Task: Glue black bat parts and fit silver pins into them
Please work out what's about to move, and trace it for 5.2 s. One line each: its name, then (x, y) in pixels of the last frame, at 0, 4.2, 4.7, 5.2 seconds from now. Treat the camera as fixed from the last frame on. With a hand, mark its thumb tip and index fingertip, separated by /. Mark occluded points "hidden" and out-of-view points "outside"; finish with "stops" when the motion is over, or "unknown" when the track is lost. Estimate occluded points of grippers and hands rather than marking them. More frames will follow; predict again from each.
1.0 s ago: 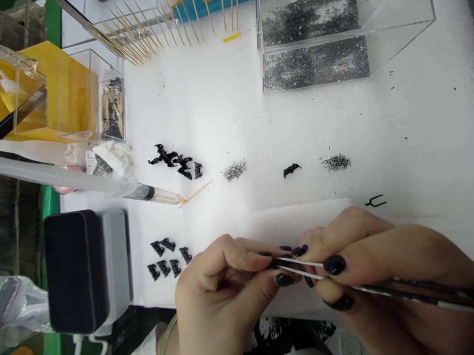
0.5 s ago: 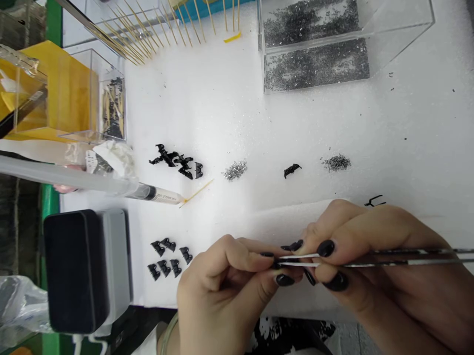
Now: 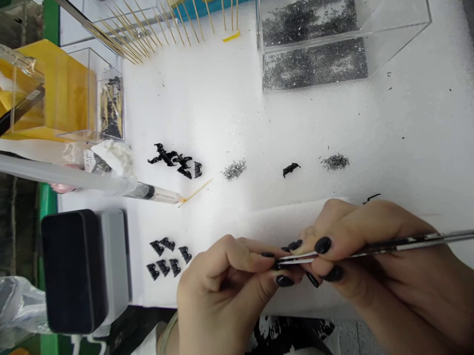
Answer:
metal tweezers with yellow end: (385, 247) (269, 154) (266, 151) (312, 168)
black bat part: (276, 264) hidden hidden (287, 261)
right hand: (311, 265)/(331, 251) (248, 179)/(237, 176) (246, 176)/(240, 172) unknown

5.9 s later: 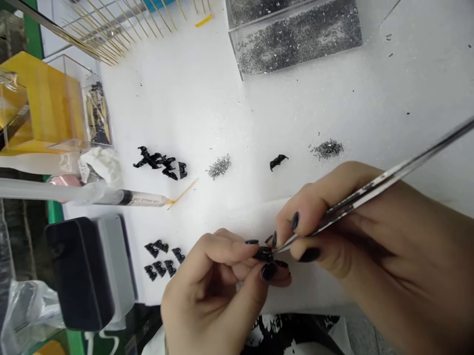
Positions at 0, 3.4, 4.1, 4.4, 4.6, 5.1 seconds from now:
metal tweezers with yellow end: (378, 185) (356, 226) (356, 228) (350, 208) (349, 197) hidden
black bat part: (265, 255) (258, 265) (269, 262) (267, 263) (268, 261) (271, 249)
left hand: (264, 260)/(258, 256) (291, 261)/(259, 247) (266, 262)/(263, 276) (269, 263)/(262, 268) (270, 263)/(265, 261) (265, 251)/(270, 235)
right hand: (297, 228)/(294, 232) (310, 244)/(306, 236) (312, 240)/(309, 241) (309, 224)/(313, 218) (309, 217)/(316, 212) (310, 211)/(326, 203)

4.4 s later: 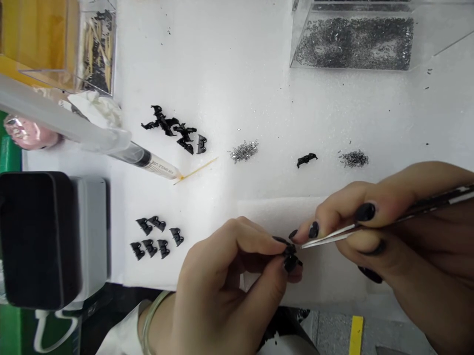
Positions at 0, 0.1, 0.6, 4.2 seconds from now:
metal tweezers with yellow end: (400, 214) (400, 204) hidden hidden
black bat part: (290, 255) (291, 254) (290, 244) (288, 241)
left hand: (282, 257)/(288, 260) (283, 256)/(292, 254) (277, 244)/(292, 229) (239, 318)/(219, 316)
right hand: (342, 224)/(354, 218) (343, 217)/(357, 213) (362, 210)/(379, 206) unknown

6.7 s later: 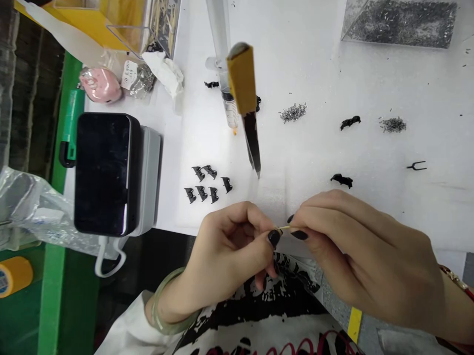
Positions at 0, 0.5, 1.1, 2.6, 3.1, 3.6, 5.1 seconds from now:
wooden toothpick: (289, 228) (292, 227) (288, 226) (289, 241) (291, 231) (292, 228) (289, 237)
left hand: (277, 238)/(271, 240) (278, 237)/(273, 241) (278, 234)/(274, 237) (274, 230)/(274, 244) (273, 223)/(282, 236) (269, 231)/(286, 233) (274, 240)/(275, 246)
right hand: (310, 222)/(299, 241) (309, 222)/(295, 233) (305, 218)/(296, 234) (307, 223)/(297, 241) (312, 223)/(303, 237) (311, 223)/(300, 233) (308, 232)/(293, 245)

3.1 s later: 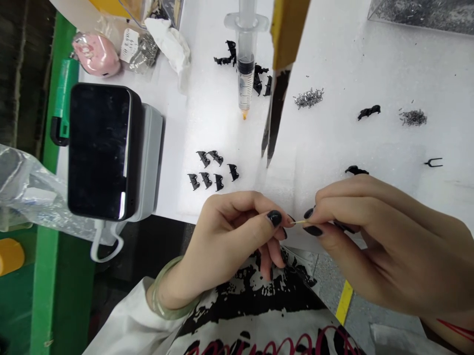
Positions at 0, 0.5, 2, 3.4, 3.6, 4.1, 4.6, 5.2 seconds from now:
wooden toothpick: (302, 222) (304, 219) (298, 226) hidden (352, 32) stops
left hand: (283, 213)/(293, 226) (276, 221)/(298, 223) (282, 231)/(283, 237) (264, 252)/(252, 252) (262, 252)/(249, 254) (269, 279)/(256, 284) (307, 288)/(307, 299) (325, 290)/(320, 305)
right hand: (325, 214)/(315, 228) (323, 215)/(311, 224) (320, 224)/(303, 236) (325, 47)/(328, 45) (289, 153)/(265, 128) unknown

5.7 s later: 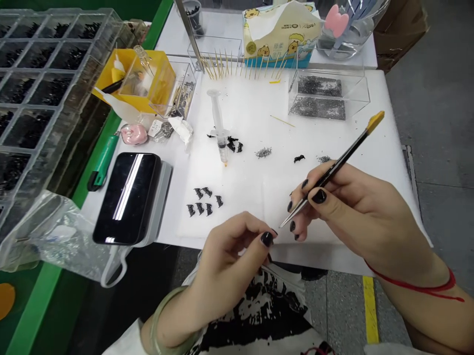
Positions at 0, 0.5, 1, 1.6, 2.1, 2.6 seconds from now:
metal tweezers with yellow end: (333, 170) (377, 168) (386, 175) (373, 178) (374, 169) (382, 164)
left hand: (271, 233)/(276, 236) (309, 217)/(310, 225) (299, 223)/(300, 236) (299, 232)/(296, 245) (299, 231)/(299, 244) (293, 210)/(286, 197)
right hand: (312, 190)/(310, 194) (339, 188)/(339, 188) (342, 194)/(346, 195) (334, 205)/(329, 210) (328, 202)/(324, 207) (352, 173)/(348, 170)

